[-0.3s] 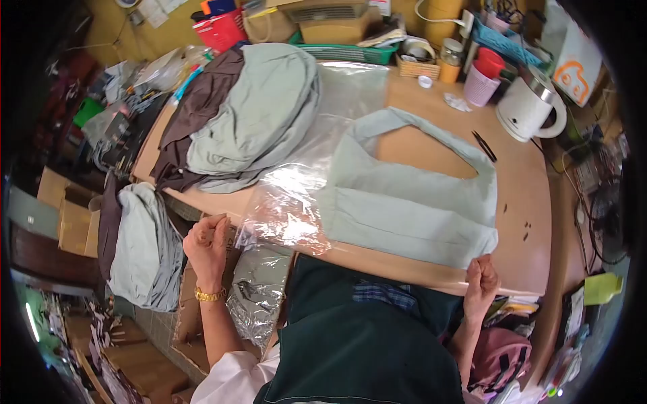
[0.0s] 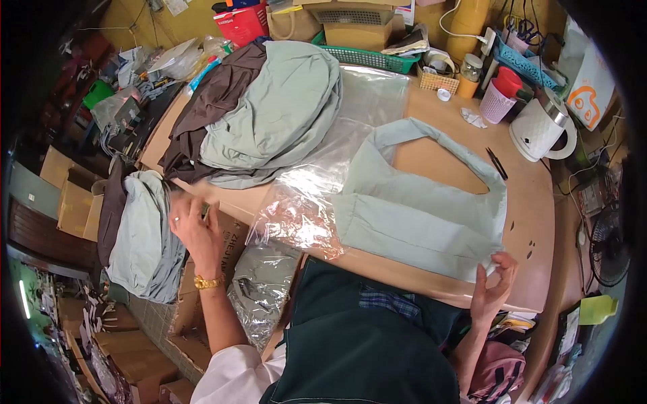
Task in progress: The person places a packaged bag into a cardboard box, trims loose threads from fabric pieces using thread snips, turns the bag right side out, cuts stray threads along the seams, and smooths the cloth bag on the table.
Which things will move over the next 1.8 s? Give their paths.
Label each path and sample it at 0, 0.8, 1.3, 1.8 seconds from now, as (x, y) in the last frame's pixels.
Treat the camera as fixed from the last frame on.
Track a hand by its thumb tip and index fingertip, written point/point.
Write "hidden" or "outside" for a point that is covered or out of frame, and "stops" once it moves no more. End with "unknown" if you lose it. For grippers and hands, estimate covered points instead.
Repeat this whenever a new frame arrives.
pale green cloth shoulder bag: (421, 210) (431, 215) (436, 212) (449, 219)
left hand: (208, 202)/(204, 195) (394, 194)/(390, 172) (404, 227)/(417, 198) (387, 210)/(394, 192)
right hand: (487, 263)/(494, 260) (491, 227)/(496, 234) (496, 232)/(498, 237) (500, 265)/(508, 259)

